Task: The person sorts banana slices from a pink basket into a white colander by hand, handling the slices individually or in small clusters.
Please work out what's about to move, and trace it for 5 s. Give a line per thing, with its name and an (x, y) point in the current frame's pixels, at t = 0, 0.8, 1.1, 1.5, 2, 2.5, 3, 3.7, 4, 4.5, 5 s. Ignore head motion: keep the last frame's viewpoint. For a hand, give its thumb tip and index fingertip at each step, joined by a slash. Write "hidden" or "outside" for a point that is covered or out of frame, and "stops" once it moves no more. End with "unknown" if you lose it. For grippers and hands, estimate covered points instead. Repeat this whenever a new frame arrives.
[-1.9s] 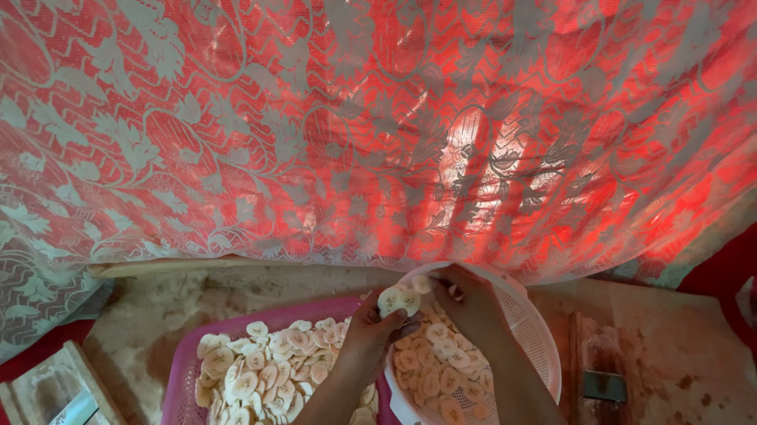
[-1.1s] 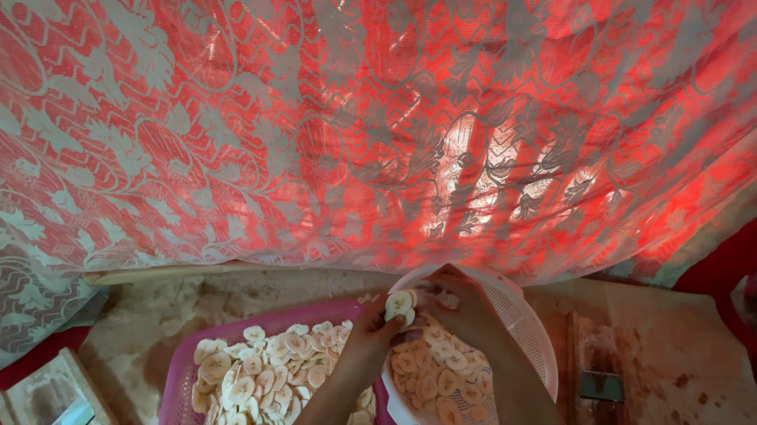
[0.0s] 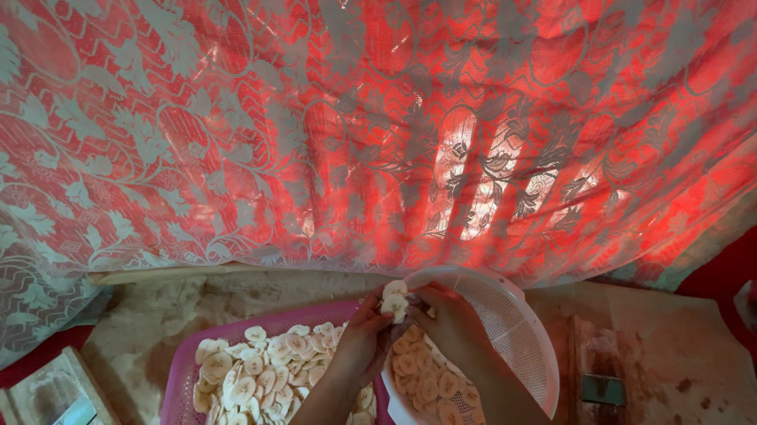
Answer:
bunch of banana slices: (395, 301) (398, 305) (407, 312) (409, 317) (402, 310) (397, 308) (395, 309) (398, 307) (401, 312) stops
left hand: (390, 313)/(396, 284) (393, 308)/(402, 295) (406, 317)/(414, 305) (409, 322)/(416, 306) (399, 323)/(405, 294) (394, 321)/(399, 292) (390, 309)/(400, 293) (390, 309)/(399, 298) stops
right hand: (409, 315)/(409, 297) (430, 297)/(433, 301) (426, 299)/(428, 295) (424, 309)/(423, 299) (450, 286)/(447, 274) (409, 310)/(402, 292) (435, 305)/(430, 297) (404, 314)/(407, 292) (406, 314)/(406, 296) (408, 322)/(403, 301) (413, 327)/(409, 304)

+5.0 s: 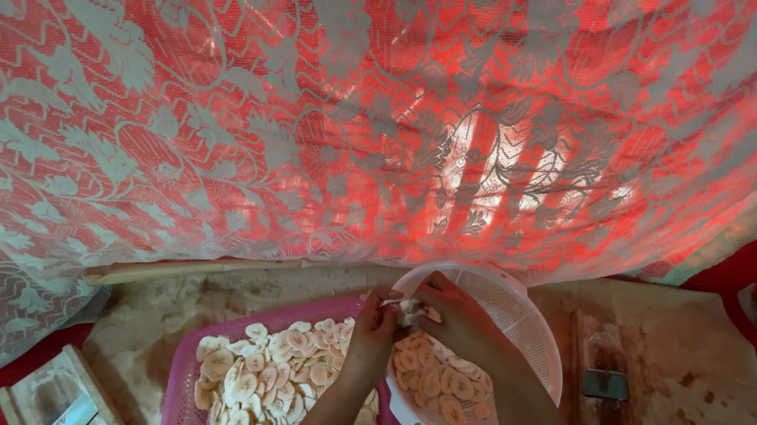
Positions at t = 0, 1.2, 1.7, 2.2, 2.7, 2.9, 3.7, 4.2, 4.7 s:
bunch of banana slices: hidden hidden (315, 338) (374, 310) (406, 303) (404, 309) (402, 299) (396, 294) (398, 293)
left hand: (394, 305)/(401, 297) (319, 350)/(335, 329) (310, 340)/(319, 322) (368, 302)/(378, 288) (405, 307)/(408, 289) (396, 301)/(405, 294) (397, 300)/(399, 287) (395, 295)/(397, 284) (398, 303)/(398, 283)
right hand: (418, 323)/(413, 300) (445, 278)/(443, 270) (417, 300)/(416, 290) (394, 319)/(389, 292) (420, 296)/(422, 288) (435, 287)/(433, 283) (420, 307)/(428, 295) (426, 312)/(422, 301) (475, 291)/(467, 285)

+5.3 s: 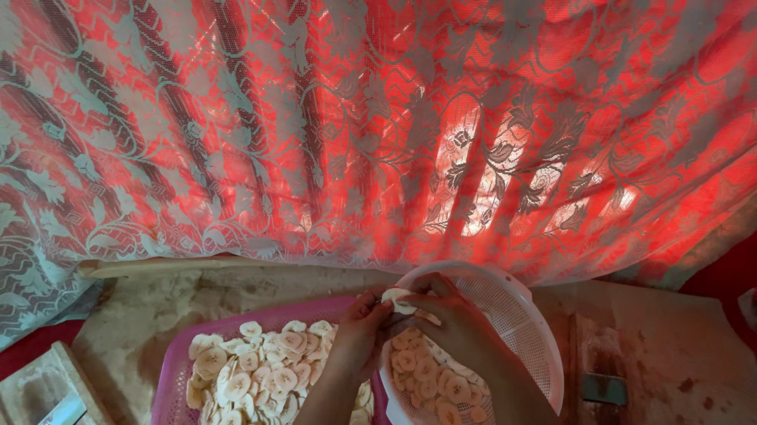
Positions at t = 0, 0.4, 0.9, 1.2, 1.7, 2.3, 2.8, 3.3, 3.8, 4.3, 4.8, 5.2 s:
bunch of banana slices: (399, 300) (397, 300) (403, 304) (402, 301) (403, 304) (405, 303) (409, 309) (397, 313) (402, 311) (401, 315) (399, 311) (403, 310)
left hand: (386, 301)/(396, 291) (386, 314)/(399, 292) (393, 309)/(404, 293) (397, 311)/(407, 295) (395, 312)/(410, 300) (398, 315)/(412, 300) (396, 315)/(410, 300) (398, 307)/(406, 303) (405, 322)/(408, 297) (387, 311)/(402, 296) (398, 315)/(402, 301) (399, 318)/(404, 300)
right hand: (413, 320)/(404, 295) (452, 286)/(451, 288) (419, 315)/(414, 299) (420, 316)/(413, 303) (419, 319)/(413, 306) (422, 305)/(423, 301) (430, 294)/(434, 293) (434, 294)/(436, 290) (422, 313)/(418, 296) (411, 321)/(401, 298) (424, 319)/(410, 297) (409, 319)/(402, 298)

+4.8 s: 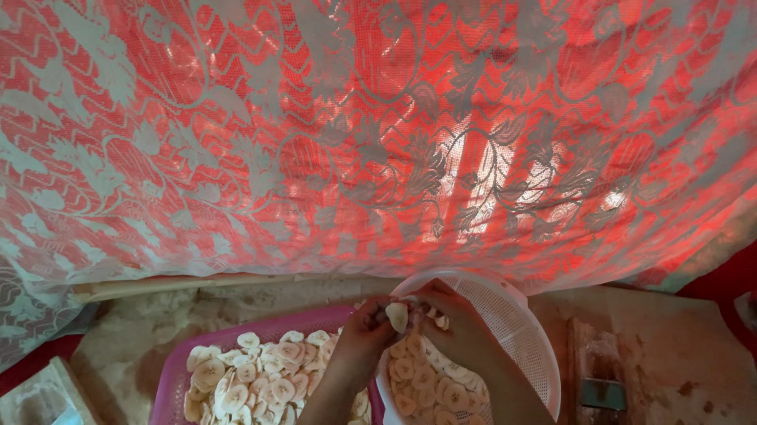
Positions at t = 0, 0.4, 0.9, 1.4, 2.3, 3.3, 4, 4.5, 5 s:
bunch of banana slices: hidden hidden hidden hidden (341, 339) (383, 313) (403, 319) (392, 307) (397, 313)
left hand: (396, 319)/(400, 305) (398, 322)/(402, 303) (389, 312)/(401, 304) (393, 315)/(399, 298) (338, 343)/(339, 326) (385, 306)/(386, 296) (391, 304)/(399, 301) (399, 308)/(399, 291) (402, 312)/(402, 294)
right hand: (423, 323)/(409, 302) (408, 324)/(401, 303) (410, 322)/(409, 311) (447, 303)/(437, 291) (424, 284)/(425, 290) (399, 313)/(396, 294) (427, 307)/(421, 296) (431, 295)/(427, 289) (446, 282)/(439, 280)

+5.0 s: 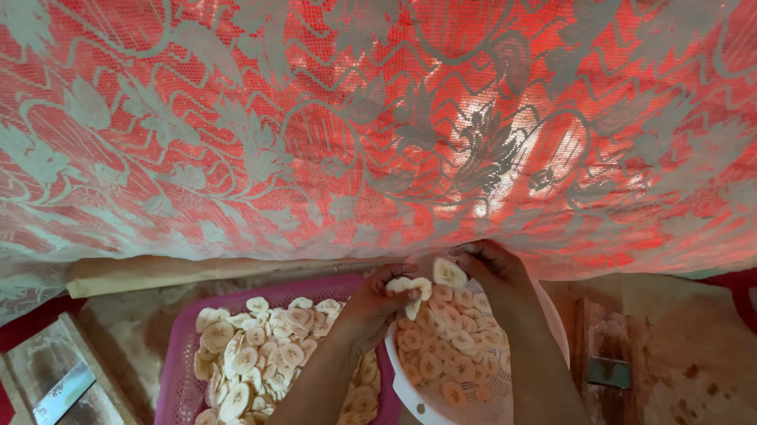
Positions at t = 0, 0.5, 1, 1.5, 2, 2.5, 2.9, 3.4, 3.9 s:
left hand: (415, 292)/(415, 272) (405, 280)/(411, 270) (395, 272)/(411, 276) (409, 296)/(420, 273) (413, 297)/(414, 262) (410, 290)/(408, 261) (412, 295)/(414, 261) (410, 288)/(415, 264) (410, 280)/(420, 274)
right hand: (464, 261)/(456, 258) (443, 277)/(443, 273) (409, 299)/(415, 277) (437, 274)/(441, 271) (426, 285)/(432, 278) (443, 316)/(443, 314) (448, 281)/(449, 278) (427, 299)/(424, 282) (425, 299)/(424, 279)

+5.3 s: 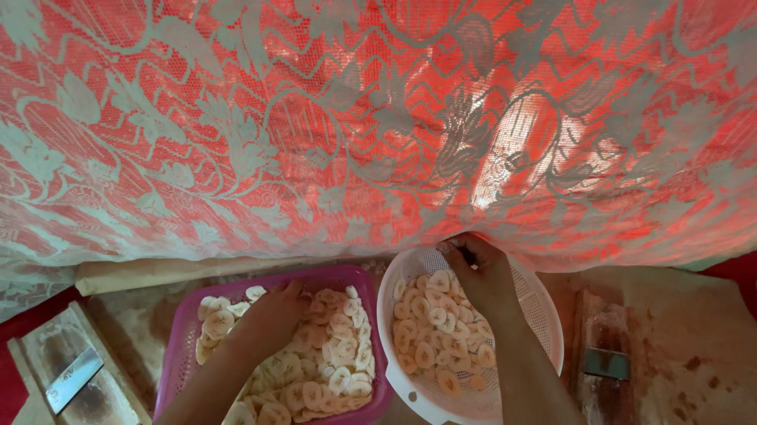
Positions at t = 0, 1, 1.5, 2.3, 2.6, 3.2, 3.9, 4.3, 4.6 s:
bunch of banana slices: hidden (396, 287) (404, 283) (408, 291) (409, 299) (398, 283) hidden hidden hidden
left hand: (289, 322)/(303, 305) (397, 295)/(405, 272) (398, 297)/(406, 262) (404, 305)/(405, 260) (404, 306)/(411, 265) (400, 285)/(400, 264) (325, 295)/(334, 287) (290, 316)/(290, 300) (279, 314)/(283, 301)
right hand: (444, 249)/(444, 250) (447, 258)/(441, 243) (416, 285)/(417, 261) (429, 273)/(429, 259) (435, 266)/(438, 259) (433, 275)/(434, 269) (456, 243)/(454, 248) (446, 252)/(444, 252) (436, 258)/(439, 255)

